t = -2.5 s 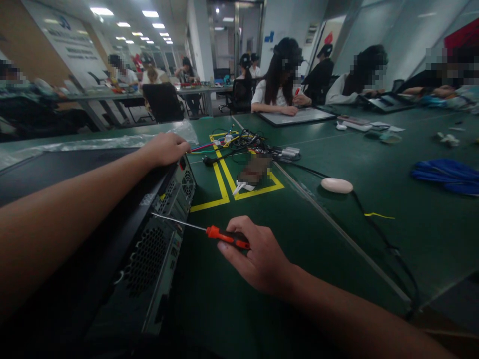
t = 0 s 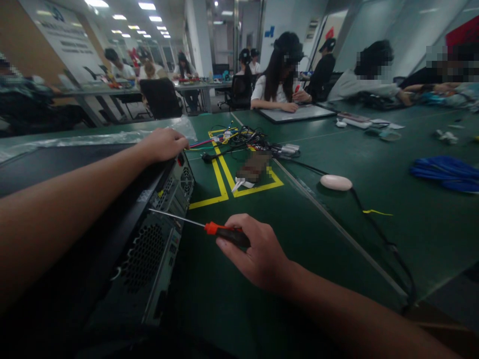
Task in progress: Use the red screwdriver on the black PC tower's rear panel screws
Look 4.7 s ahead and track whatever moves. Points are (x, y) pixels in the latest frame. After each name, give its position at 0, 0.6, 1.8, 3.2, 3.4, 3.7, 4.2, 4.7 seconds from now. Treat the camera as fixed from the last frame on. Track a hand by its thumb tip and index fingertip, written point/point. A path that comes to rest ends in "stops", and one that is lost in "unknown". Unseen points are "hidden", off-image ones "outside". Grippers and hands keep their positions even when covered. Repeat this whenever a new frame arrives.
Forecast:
right hand: (221, 241)/(224, 233) (218, 239)/(218, 232) (219, 241)/(221, 234) (219, 241)/(220, 237) (219, 237)/(221, 229) (218, 239)/(221, 230) (226, 236)/(225, 229) (223, 228)/(221, 228)

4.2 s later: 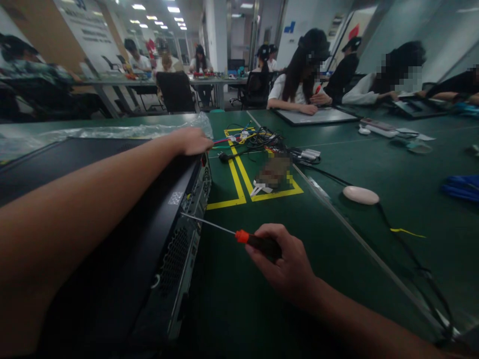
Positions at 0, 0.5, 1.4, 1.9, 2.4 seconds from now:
left hand: (213, 143)/(204, 151) (212, 145)/(205, 154) (212, 153)/(210, 157) unknown

